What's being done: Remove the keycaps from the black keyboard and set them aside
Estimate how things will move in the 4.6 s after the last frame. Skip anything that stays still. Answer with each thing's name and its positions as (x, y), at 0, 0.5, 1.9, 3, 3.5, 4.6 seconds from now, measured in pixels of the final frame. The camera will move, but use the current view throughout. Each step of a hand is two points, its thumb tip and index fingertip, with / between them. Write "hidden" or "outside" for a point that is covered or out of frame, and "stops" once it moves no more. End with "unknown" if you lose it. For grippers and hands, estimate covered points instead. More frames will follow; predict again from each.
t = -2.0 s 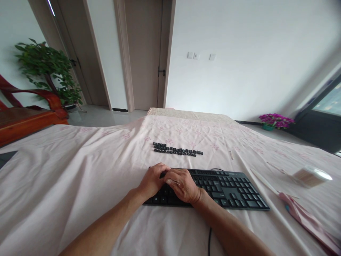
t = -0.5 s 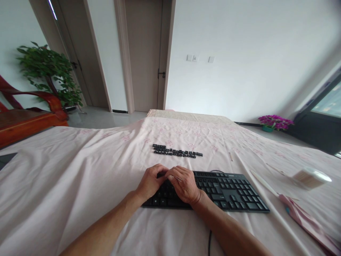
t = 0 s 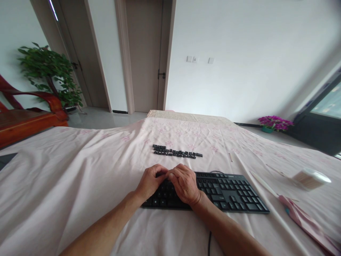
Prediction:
wire keycap puller: hidden hidden (169, 178) (186, 166) (184, 167) (175, 168)
left hand: (169, 174)/(169, 175) (168, 175)/(169, 176) (168, 176)/(169, 177) (167, 175)/(170, 174) (165, 167)/(163, 163) (169, 168)/(166, 163)
right hand: (170, 175)/(169, 180) (167, 177)/(167, 182) (165, 179)/(166, 182) (188, 158)/(177, 164) (180, 165)/(171, 165) (172, 167)/(167, 163)

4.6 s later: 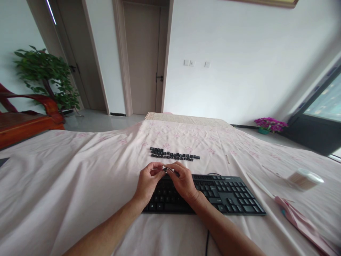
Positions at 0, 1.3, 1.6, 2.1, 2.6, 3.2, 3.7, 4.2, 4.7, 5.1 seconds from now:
wire keycap puller: (172, 171) hidden hidden (172, 142) (182, 160) (177, 168) (182, 171) (177, 171) stops
black keycap: (165, 170) (165, 148) stops
left hand: (166, 170)/(163, 165) (162, 174)/(168, 172) (162, 174)/(168, 172) (162, 175)/(167, 173) (164, 175)/(168, 173) (169, 183)/(169, 186) (174, 187)/(171, 188) (172, 183)/(174, 181) (170, 178)/(171, 163) (169, 179)/(170, 159)
right hand: (169, 170)/(164, 166) (168, 147)/(167, 147) (167, 149)/(167, 148) (168, 140)/(167, 145) (177, 159)/(175, 160) (170, 174)/(169, 183) (173, 176)/(172, 186) (179, 174)/(172, 181) (174, 171)/(171, 171) (172, 173)/(173, 174)

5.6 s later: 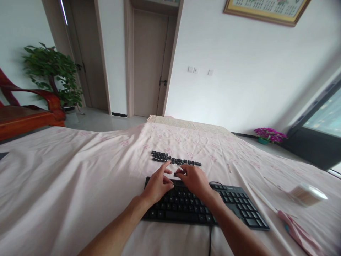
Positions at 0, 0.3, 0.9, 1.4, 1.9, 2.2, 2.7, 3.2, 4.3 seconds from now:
wire keycap puller: (182, 169) (181, 164) (179, 154) (178, 147) (193, 167) (190, 173) (188, 177) hidden (178, 185)
black keycap: (176, 174) (172, 154) stops
left hand: (171, 185)/(171, 162) (170, 184)/(174, 169) (170, 184)/(177, 173) (171, 184)/(177, 176) (172, 188)/(180, 182) (173, 189)/(179, 189) (177, 192)/(178, 193) (183, 192)/(180, 195) (179, 183)/(177, 172)
right hand: (179, 174)/(179, 174) (175, 154)/(174, 154) (173, 154)/(171, 153) (174, 145)/(172, 152) (184, 170)/(182, 169) (181, 179)/(179, 185) (179, 183)/(177, 191) (183, 188)/(182, 197) (178, 183)/(177, 180)

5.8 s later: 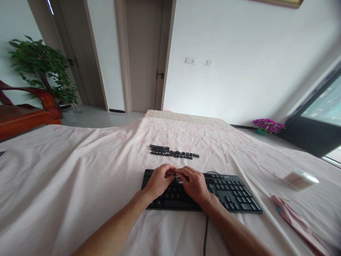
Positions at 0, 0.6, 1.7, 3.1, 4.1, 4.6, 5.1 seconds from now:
wire keycap puller: (178, 179) (179, 180) (178, 179) (193, 160) hidden hidden (189, 154)
black keycap: (175, 174) (175, 174) (175, 175) (186, 162) (172, 146) stops
right hand: (179, 173)/(175, 172) (179, 174)/(175, 172) (179, 174)/(175, 173) (187, 161)/(184, 160) (174, 146)/(172, 146) (174, 145)/(174, 147) (185, 147)/(177, 152)

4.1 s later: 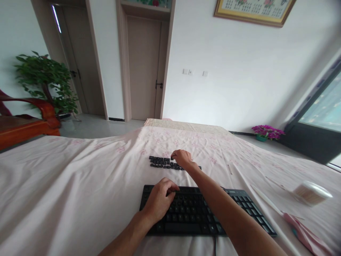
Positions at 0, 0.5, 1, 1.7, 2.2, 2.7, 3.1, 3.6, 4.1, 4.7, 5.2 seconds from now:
wire keycap puller: hidden hidden (191, 169) (195, 181) (196, 184) (195, 184) (197, 186) (200, 189) (204, 192) (201, 186) (200, 185)
left hand: (172, 194)/(179, 192) (172, 194)/(180, 192) (171, 191)/(177, 189) (174, 198)/(182, 197) (181, 200)/(184, 200) (181, 203)/(182, 202) (187, 200)/(184, 204) (188, 201)/(185, 207) (185, 201)/(187, 205) (182, 195)/(186, 193) (181, 193)/(184, 188)
right hand: (175, 157)/(173, 158) (175, 156)/(174, 158) (186, 161)/(178, 166) (183, 187)/(183, 199) (183, 195)/(179, 200) (187, 190)/(180, 202) (189, 192)/(184, 203) (192, 195)/(187, 208) (197, 191)/(187, 202) (193, 189)/(185, 195) (191, 189)/(183, 190)

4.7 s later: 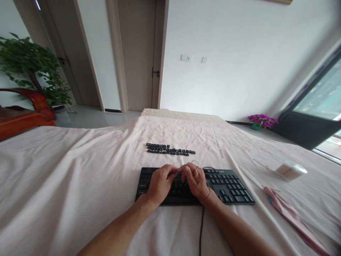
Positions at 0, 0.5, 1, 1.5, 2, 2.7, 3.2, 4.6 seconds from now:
wire keycap puller: (192, 165) (191, 164) (185, 161) (186, 160) (189, 160) (184, 160) stops
left hand: (176, 174)/(179, 172) (175, 172)/(177, 168) (174, 171)/(177, 167) (175, 170)/(176, 166) (175, 169)/(174, 163) (174, 167)/(173, 164) (174, 166)/(172, 162) (175, 168)/(174, 163)
right hand: (185, 167)/(179, 173) (183, 168)/(177, 169) (179, 166)/(176, 172) (178, 167)/(175, 171) (178, 168)/(176, 166) (175, 170)/(171, 165) (178, 167)/(172, 163) (177, 166)/(172, 164)

